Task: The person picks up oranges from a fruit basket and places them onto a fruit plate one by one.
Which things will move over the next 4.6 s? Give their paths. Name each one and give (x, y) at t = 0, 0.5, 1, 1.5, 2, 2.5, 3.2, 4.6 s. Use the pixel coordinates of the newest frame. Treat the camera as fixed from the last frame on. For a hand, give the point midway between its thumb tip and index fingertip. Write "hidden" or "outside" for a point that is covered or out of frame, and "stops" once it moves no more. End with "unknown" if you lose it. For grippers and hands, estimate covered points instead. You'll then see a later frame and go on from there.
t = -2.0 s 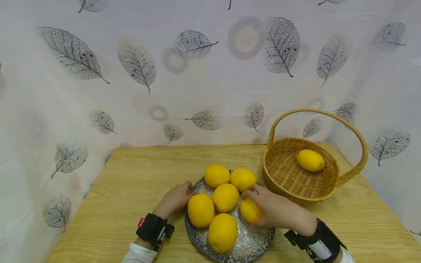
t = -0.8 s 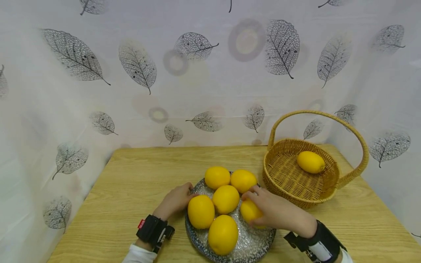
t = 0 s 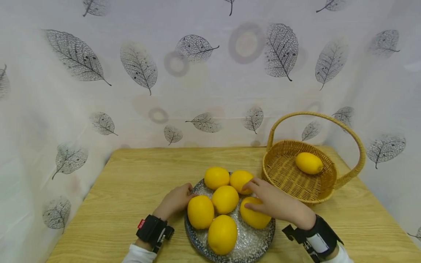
right hand: (244, 200) (255, 175) (273, 157) (288, 151) (297, 151) (300, 156) (296, 160) (296, 161)

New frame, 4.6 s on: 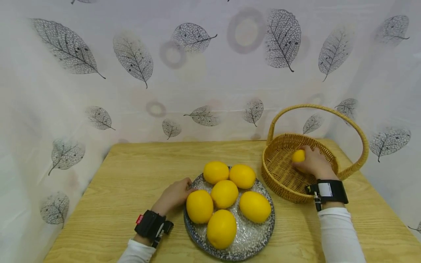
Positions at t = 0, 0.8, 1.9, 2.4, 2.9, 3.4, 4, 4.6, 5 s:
yellow oval orange: (305, 159) (304, 155) (303, 150) (301, 150) (292, 153) (289, 154) (280, 161) (272, 167) (268, 170)
right hand: (297, 155) (296, 152) (294, 147) (291, 147) (284, 150) (281, 153) (272, 160) (265, 167) (259, 171)

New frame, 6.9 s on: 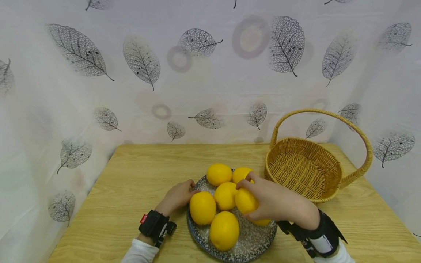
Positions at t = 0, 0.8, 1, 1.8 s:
yellow oval orange: (248, 202) (244, 218) (242, 221) (247, 223)
right hand: (240, 203) (236, 222) (236, 226) (239, 226)

